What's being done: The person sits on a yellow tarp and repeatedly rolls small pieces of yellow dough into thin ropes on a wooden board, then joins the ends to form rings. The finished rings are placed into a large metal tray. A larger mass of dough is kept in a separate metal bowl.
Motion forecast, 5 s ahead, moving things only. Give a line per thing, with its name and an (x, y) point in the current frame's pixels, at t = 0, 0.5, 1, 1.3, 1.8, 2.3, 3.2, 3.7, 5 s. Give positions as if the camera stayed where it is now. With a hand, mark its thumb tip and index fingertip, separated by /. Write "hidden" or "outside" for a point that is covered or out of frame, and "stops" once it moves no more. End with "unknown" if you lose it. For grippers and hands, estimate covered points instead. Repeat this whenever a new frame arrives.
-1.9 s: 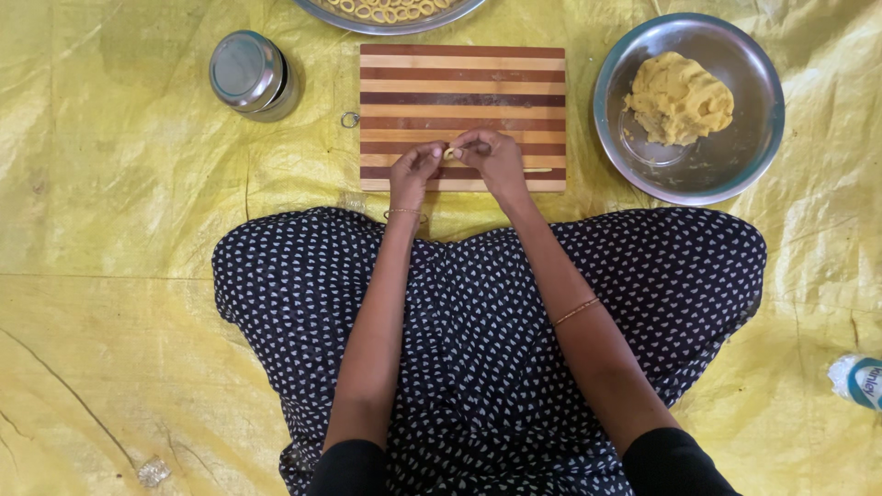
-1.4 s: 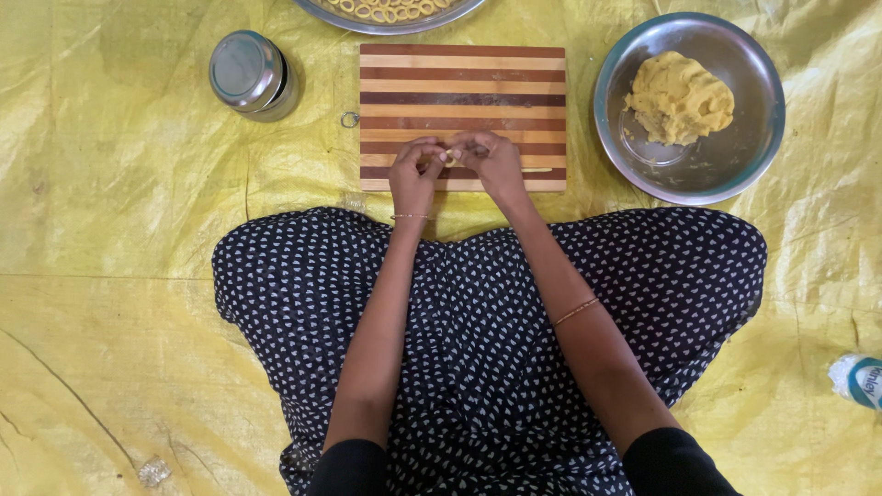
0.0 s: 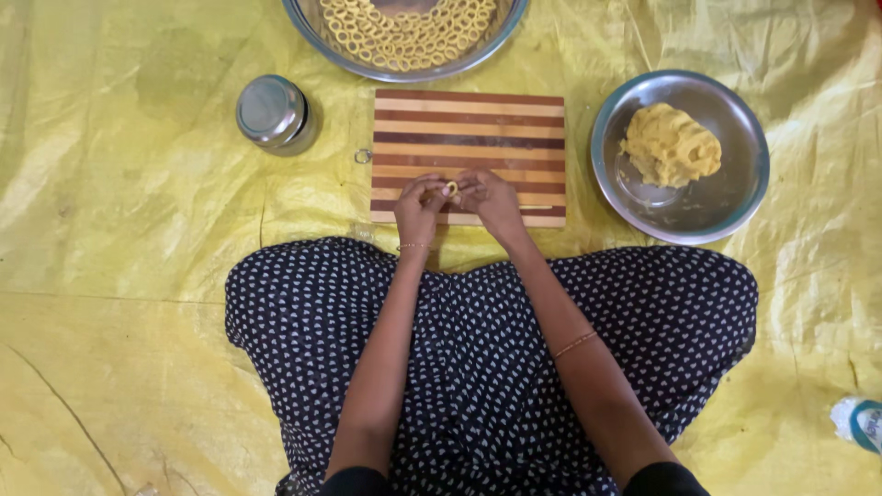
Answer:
large metal tray of dough rings: (405, 28) (405, 28) (405, 28) (406, 16) (409, 23) (410, 51) stops
small yellow dough ring: (452, 187) (449, 186) (441, 198) (441, 203) (442, 191) (465, 109) hidden hidden hidden
thin yellow dough rope: (526, 207) (526, 207) (526, 207) (526, 207) (526, 207) (526, 207) (526, 207) (526, 207) (502, 210)
left hand: (447, 192)/(445, 186) (439, 190)/(438, 184) (407, 161)/(401, 140) (381, 93)/(377, 67) (407, 105)/(404, 101) (403, 148)/(402, 137) (387, 124)/(390, 122) (384, 131)/(388, 126) (455, 204)/(465, 192)
right hand: (457, 200)/(457, 181) (462, 190)/(458, 181) (446, 192)/(446, 187) (448, 199)/(446, 195) (447, 193)/(449, 182) (474, 109)/(474, 104) (441, 52)/(432, 45) (453, 44)/(441, 37) (528, 203)/(526, 195)

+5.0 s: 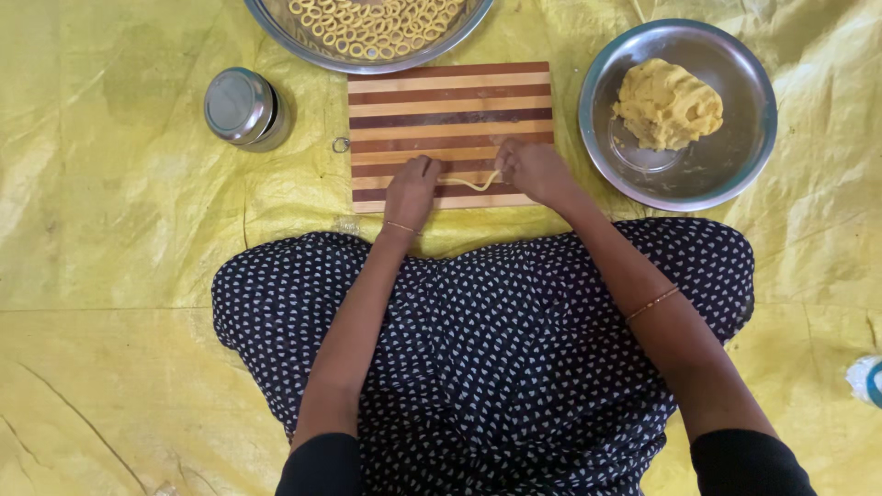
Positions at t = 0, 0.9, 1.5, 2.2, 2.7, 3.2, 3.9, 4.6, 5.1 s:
thin yellow dough rope: (473, 185) (462, 175) (487, 168) (490, 175) (438, 173) (457, 163) (445, 177) stops
left hand: (431, 182)/(440, 167) (425, 175)/(426, 170) (480, 158)/(458, 116) (479, 167)/(455, 119) (407, 167)/(411, 147) (441, 177)/(451, 174) (438, 172)/(439, 165) stops
right hand: (506, 174)/(503, 166) (502, 168)/(496, 165) (511, 151)/(513, 141) (500, 153)/(502, 144) (456, 174)/(454, 168) (466, 165)/(470, 159) (452, 180)/(451, 172) (449, 179)/(457, 171) (453, 177)/(457, 167)

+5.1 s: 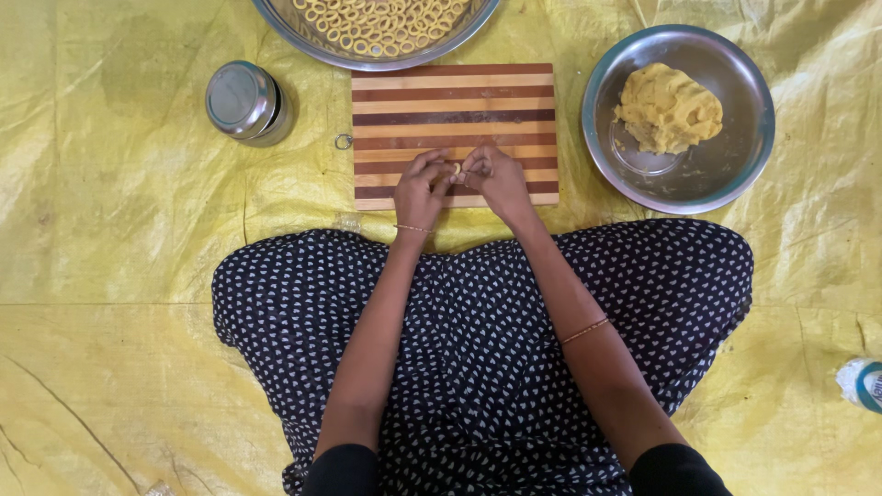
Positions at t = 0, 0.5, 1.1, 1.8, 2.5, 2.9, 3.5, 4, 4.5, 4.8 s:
small yellow dough ring: hidden (428, 156) (444, 167) (446, 164) (447, 165) (447, 165) (453, 160) (403, 19) hidden hidden
left hand: (451, 177)/(453, 168) (424, 160)/(429, 155) (440, 168)/(444, 167) (438, 165)/(442, 160) (441, 168)/(445, 164) (438, 167)/(443, 162) (427, 158)/(430, 153) (419, 154)/(426, 153) stops
right hand: (462, 177)/(466, 167) (460, 182)/(443, 169) (454, 166)/(448, 156) (453, 165)/(451, 156) (456, 165)/(455, 156) (458, 168)/(454, 158) (463, 159)/(462, 150) (411, 22)/(411, 14) (406, 23)/(397, 19) (407, 21)/(395, 21)

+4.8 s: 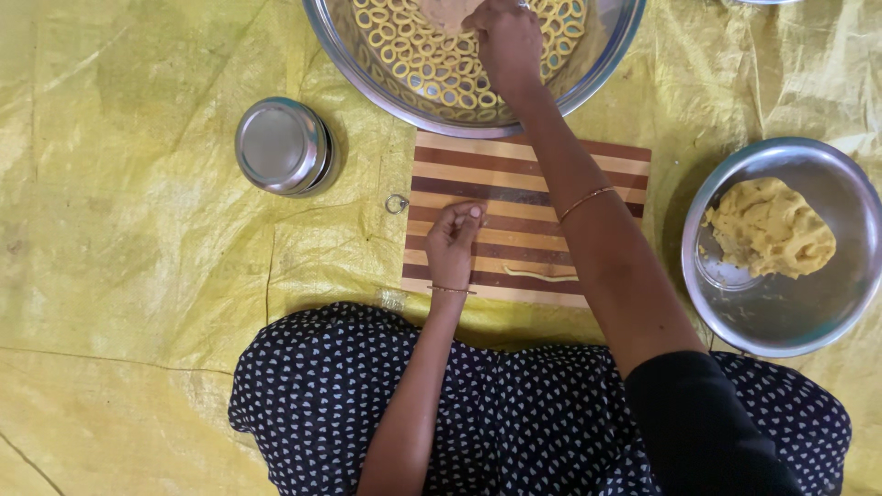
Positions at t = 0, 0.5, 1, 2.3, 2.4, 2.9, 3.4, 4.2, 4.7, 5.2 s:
thin yellow dough rope: (542, 277) (542, 277) (558, 294) (589, 252) (591, 249) (581, 251) (576, 259) (532, 268) (539, 225) (502, 253)
left hand: (477, 211)/(483, 207) (475, 213)/(480, 207) (506, 260)/(515, 253) (484, 224)/(441, 187) stops
right hand: (481, 27)/(466, 26) (514, 91)/(505, 83) (592, 291)/(590, 271) (506, 220)/(532, 176) (513, 189)/(540, 147) (502, 178)/(532, 136) (493, 201)/(520, 160) (537, 225)/(562, 182) (548, 142)/(580, 105) (496, 208)/(524, 166)

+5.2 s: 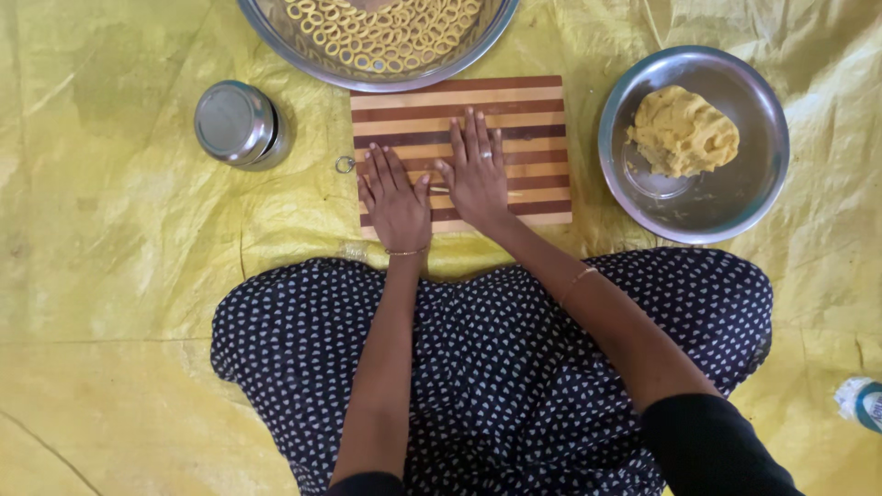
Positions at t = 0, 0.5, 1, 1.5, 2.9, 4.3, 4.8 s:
thin yellow dough rope: (444, 189) (464, 162) (494, 178) (474, 179) (470, 165) (458, 177) (458, 181)
left hand: (426, 171)/(385, 146) (429, 168)/(388, 144) (427, 167)/(388, 139) (412, 165)/(376, 134) (448, 187)/(460, 179) (456, 189)/(454, 177) (458, 187)/(455, 180)
right hand: (439, 158)/(458, 117) (455, 96)/(482, 61) (420, 127)/(444, 87) (485, 192)/(483, 175) (487, 175)/(485, 165) (463, 189)/(472, 177) (467, 184)/(471, 173)

